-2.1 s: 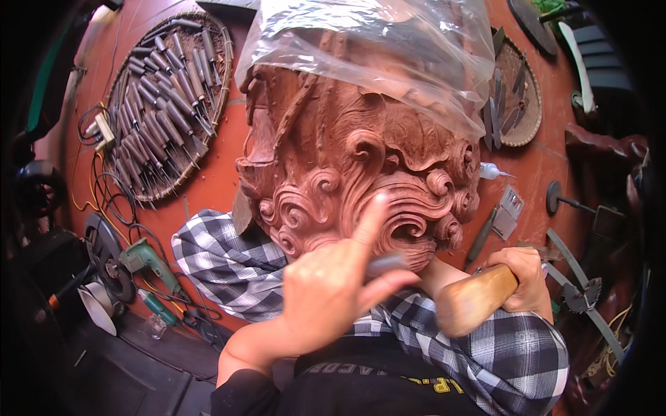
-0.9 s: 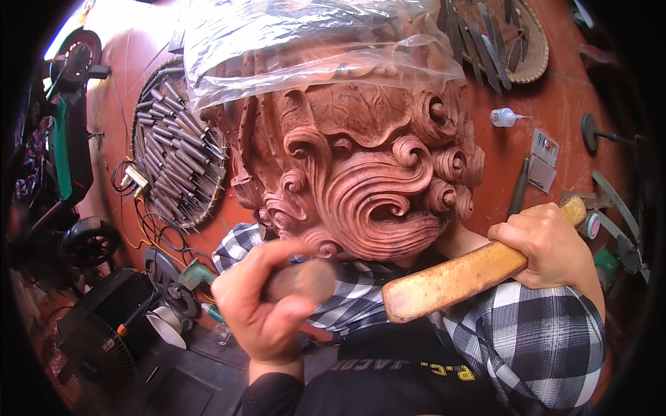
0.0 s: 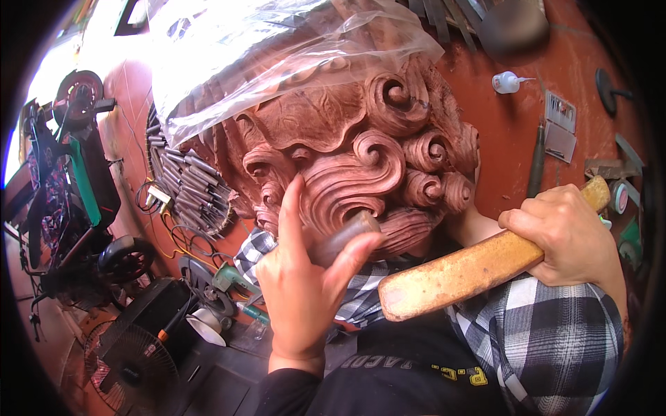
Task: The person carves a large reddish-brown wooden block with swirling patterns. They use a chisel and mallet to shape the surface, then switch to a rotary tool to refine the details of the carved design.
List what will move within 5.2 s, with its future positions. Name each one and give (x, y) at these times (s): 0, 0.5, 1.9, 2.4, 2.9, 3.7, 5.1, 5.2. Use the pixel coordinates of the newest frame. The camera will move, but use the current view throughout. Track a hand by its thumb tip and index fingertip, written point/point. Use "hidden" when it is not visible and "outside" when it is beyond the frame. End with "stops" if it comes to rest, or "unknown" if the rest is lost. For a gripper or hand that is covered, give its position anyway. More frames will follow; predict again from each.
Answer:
long curved wooden mallet: (491, 260) (495, 259) (513, 260) (526, 267) (522, 266) (541, 258) (559, 262) (557, 264)
dark-handled wide flat chisel: (328, 248) (364, 325) (327, 249) (330, 242) (336, 245) (345, 229) (351, 270) (327, 259)
left hand: (375, 239)/(294, 176) (409, 380)/(413, 317) (396, 308)/(359, 287) (403, 296)/(369, 273) (408, 303)/(376, 276) (425, 284)/(390, 257) (411, 378)/(386, 334) (394, 369)/(378, 316)
right hand: (526, 251)/(517, 231) (527, 252)/(514, 227) (518, 237)/(517, 225) (519, 212)/(534, 227) (520, 210)/(535, 218) (530, 187)/(553, 198) (538, 192)/(563, 185) (532, 195)/(559, 186)

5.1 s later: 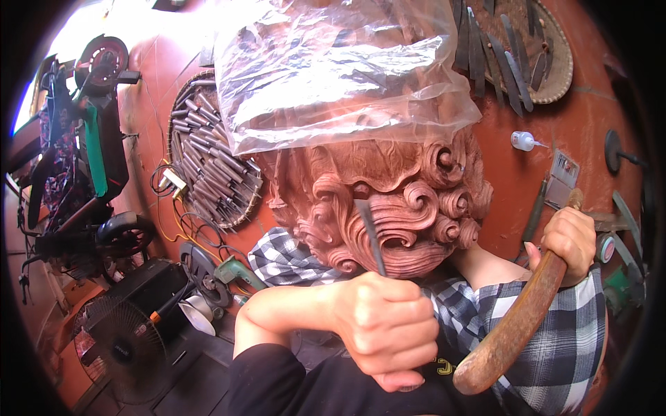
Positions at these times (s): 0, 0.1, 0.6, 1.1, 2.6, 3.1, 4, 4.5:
long curved wooden mallet: (535, 296) (533, 298) (524, 299) (539, 308) (565, 301) (515, 266) (558, 213) (569, 235)
dark-handled wide flat chisel: (385, 286) (370, 277) (377, 264) (376, 263) (380, 249) (350, 248) (414, 249) (418, 229)
left hand: (422, 368)/(405, 336) (416, 358)/(401, 322) (425, 329)/(412, 298) (425, 340)/(408, 303) (435, 296)/(421, 280) (387, 303)/(374, 280) (482, 295)/(504, 245) (487, 271)/(502, 218)
right hand: (528, 242)/(547, 241) (523, 244)/(543, 242) (517, 257)/(533, 248) (517, 257)/(541, 261) (541, 235)/(566, 239) (518, 235)/(534, 215) (531, 237)/(540, 214) (532, 234)/(547, 216)

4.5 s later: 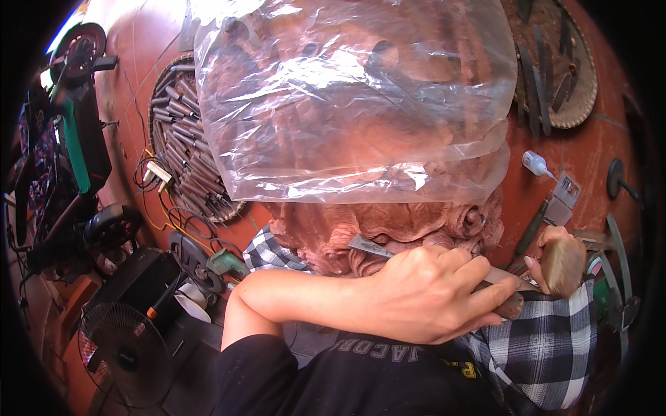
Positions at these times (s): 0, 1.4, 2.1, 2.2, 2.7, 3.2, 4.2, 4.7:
long curved wooden mallet: (561, 265) (585, 251) (576, 275) (574, 283) (562, 337) (588, 294) (581, 243) (544, 220)
dark-handled wide flat chisel: (432, 272) (470, 263) (453, 250) (453, 253) (447, 265) (461, 296) (469, 320) (248, 234)
left hand: (488, 320)/(512, 279) (517, 339)/(535, 290) (508, 328)/(500, 281) (500, 333)/(500, 286) (491, 349)/(513, 305) (489, 369)/(504, 335) (492, 365)/(511, 321) (119, 228)/(158, 285)
right hand: (528, 257)/(545, 242) (520, 250)/(544, 227) (505, 278)/(528, 259) (506, 280)/(529, 260) (514, 282)/(539, 266) (537, 260)/(556, 259) (504, 280)/(520, 263) (516, 258)/(528, 238)

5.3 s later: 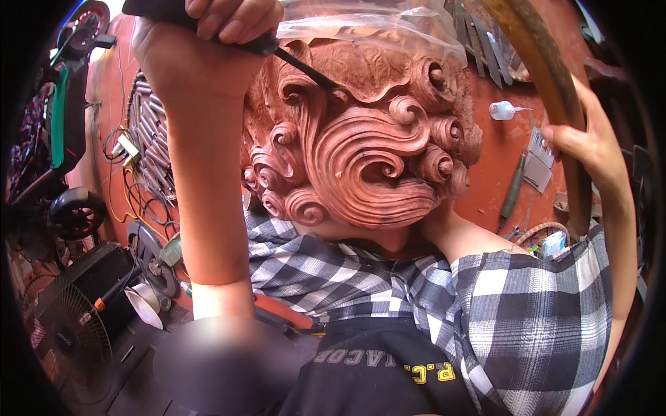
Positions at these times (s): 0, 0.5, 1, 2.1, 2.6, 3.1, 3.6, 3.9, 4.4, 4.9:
long curved wooden mallet: (558, 88) (570, 47) hidden outside (571, 41) (577, 58) outside outside (499, 239) (480, 261)
dark-handled wide flat chisel: (245, 36) (238, 34) (240, 25) (208, 60) (216, 32) (244, 23) (249, 35) (270, 30) (137, 167) (171, 175)
left hand: outside/(174, 20) outside/(177, 19) outside/(188, 16) (145, 21)/(177, 74) unknown
right hand: (543, 131)/(528, 72) (554, 69)/outside unknown

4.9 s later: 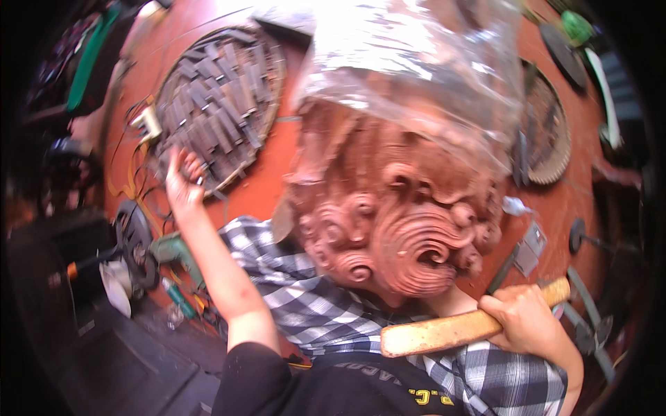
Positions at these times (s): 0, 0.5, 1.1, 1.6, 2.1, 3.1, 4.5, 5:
long curved wooden mallet: (470, 327) (471, 317) (471, 312) (475, 305) (475, 300) (473, 301) (553, 315) (545, 281)
dark-handled narrow gouge chisel: hidden hidden hidden hidden hidden (214, 158) (474, 278) (471, 237)
left hand: (172, 147)/(181, 154) (218, 132)/(204, 139) (211, 135)/(215, 148) (247, 173)/(246, 166) (260, 174)/(262, 176) (205, 148)/(207, 152) (481, 305)/(497, 251) (515, 284)/(496, 258)
right hand: (489, 336)/(491, 314) (484, 328)/(486, 305) (486, 326)/(487, 300) (494, 322)/(492, 297) (498, 320)/(494, 292) (495, 322)/(494, 295) (505, 301)/(518, 287) (483, 290)/(493, 273)

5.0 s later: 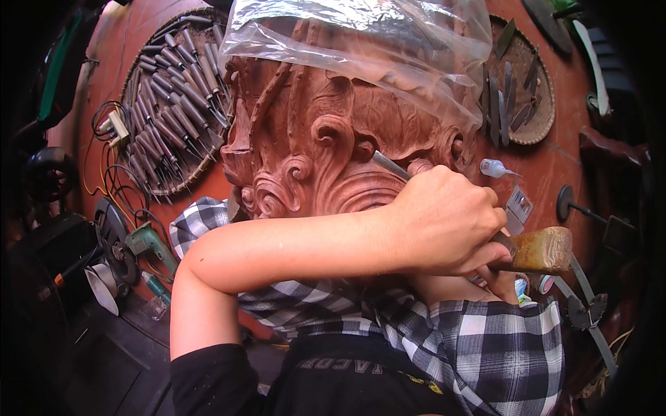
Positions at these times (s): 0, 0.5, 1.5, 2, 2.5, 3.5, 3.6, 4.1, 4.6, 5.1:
long curved wooden mallet: (535, 252) (542, 262) (569, 266) (576, 277) (591, 259) (586, 265) (588, 246) (563, 301) (565, 273) (576, 282)
dark-handled narrow gouge chisel: (442, 200) (442, 194) (466, 191) (469, 194) (471, 213) (478, 188) (475, 186) (454, 212) (463, 214) (472, 190)
left hand: (497, 256)/(474, 225) (505, 248)/(466, 217) (540, 258)/(495, 217) (545, 260)/(498, 216) (533, 291)/(510, 236) (556, 252)/(505, 206) (552, 253)/(502, 207) (490, 291)/(487, 230) (515, 295)/(496, 241) (533, 242)/(500, 200)
right hand: (465, 260)/(476, 242) (476, 260)/(490, 239) (520, 246)/(549, 224) (520, 248)/(536, 220) (537, 240)/(525, 232) (530, 250)/(567, 211) (528, 250)/(562, 214) (507, 246)/(529, 240) (501, 267)/(523, 242) (514, 257)/(533, 236)

